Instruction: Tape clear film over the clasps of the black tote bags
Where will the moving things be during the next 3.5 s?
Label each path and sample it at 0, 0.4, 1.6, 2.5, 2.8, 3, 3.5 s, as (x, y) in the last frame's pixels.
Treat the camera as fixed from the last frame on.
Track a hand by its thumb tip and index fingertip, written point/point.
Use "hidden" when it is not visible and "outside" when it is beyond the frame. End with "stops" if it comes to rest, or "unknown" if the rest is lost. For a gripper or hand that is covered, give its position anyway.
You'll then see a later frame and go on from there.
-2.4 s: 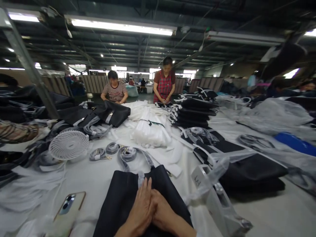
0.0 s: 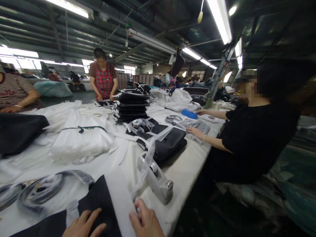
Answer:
black tote bag with gold clasp: (81, 223) (82, 218) (69, 235) (97, 201) (71, 236) outside outside
white foam strip: (120, 199) (127, 201) (111, 189) (130, 208) (127, 207) (120, 211) (117, 205)
right hand: (130, 217)/(130, 212) (129, 233)/(134, 230) (121, 201)/(122, 206) (139, 222)/(140, 226) (138, 219)/(134, 227) (133, 213)/(129, 224) (128, 204)/(126, 209)

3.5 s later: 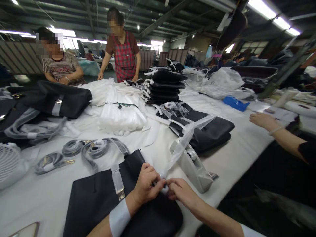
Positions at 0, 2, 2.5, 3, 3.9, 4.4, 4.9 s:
black tote bag with gold clasp: (122, 201) (125, 185) (125, 185) (122, 215) (124, 187) (124, 187) (134, 194)
white foam strip: (161, 184) (162, 174) stops
white foam strip: (151, 136) (156, 127) (130, 171) (128, 173) hidden hidden outside
right hand: (169, 185)/(167, 189) (151, 136)/(156, 129) (138, 183)/(143, 184) (137, 180)/(141, 187) (73, 236)/(75, 236) unknown

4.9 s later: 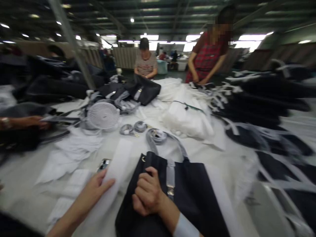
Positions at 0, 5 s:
black tote bag with gold clasp: (170, 201) (174, 192)

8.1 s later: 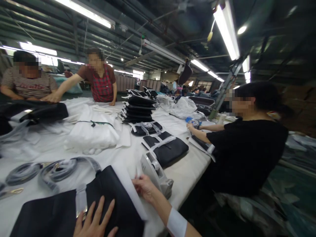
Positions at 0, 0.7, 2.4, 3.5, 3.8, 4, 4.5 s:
clear film strip: (138, 171) (151, 154) (164, 186) (110, 204) (117, 192) (117, 190) (112, 199)
right hand: (132, 180)/(136, 180) (136, 174)/(139, 169) (146, 178)/(143, 181) (84, 225)/(95, 229) (86, 210)/(96, 217) (86, 209)/(95, 215) (72, 234)/(85, 229)

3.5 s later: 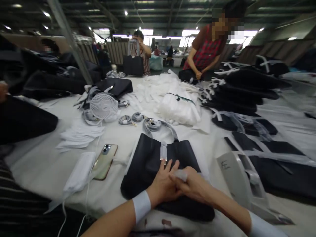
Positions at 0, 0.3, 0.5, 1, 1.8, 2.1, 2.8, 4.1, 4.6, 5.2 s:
clear film strip: (182, 175) (187, 170) (187, 169) (180, 172) (175, 174) (174, 174) (174, 174) (172, 169) (180, 176) (172, 181)
left hand: (185, 190)/(186, 170) (186, 188)/(184, 168) (177, 181)/(177, 171) (156, 168)/(162, 166) (144, 165)/(146, 160) (123, 161)/(124, 164) (86, 143)/(90, 142) (165, 171)/(170, 155) (171, 173)/(167, 155) (182, 186)/(178, 165)
right hand: (173, 176)/(178, 186) (173, 167)/(176, 177) (173, 166)/(176, 175) (161, 173)/(167, 177) (162, 172)/(158, 170) (162, 172)/(159, 170) (162, 172)/(159, 169) (164, 175)/(159, 172) (170, 170)/(170, 163) (215, 165)/(205, 158)

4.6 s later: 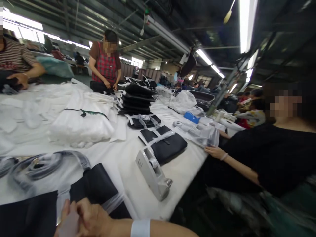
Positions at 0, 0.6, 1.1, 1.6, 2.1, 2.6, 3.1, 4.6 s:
clear film strip: (91, 214) outside outside outside outside (74, 235) stops
left hand: (80, 220)/(69, 198) (99, 222)/(88, 198) (105, 217)/(88, 193) (101, 229)/(101, 200) outside/(106, 207) unknown
right hand: (71, 223)/(74, 208) (114, 178)/(109, 173) (96, 207)/(98, 187) (109, 196)/(108, 191) (109, 200)/(108, 199) (111, 232)/(104, 211) (115, 231)/(107, 215) (173, 201)/(172, 203)

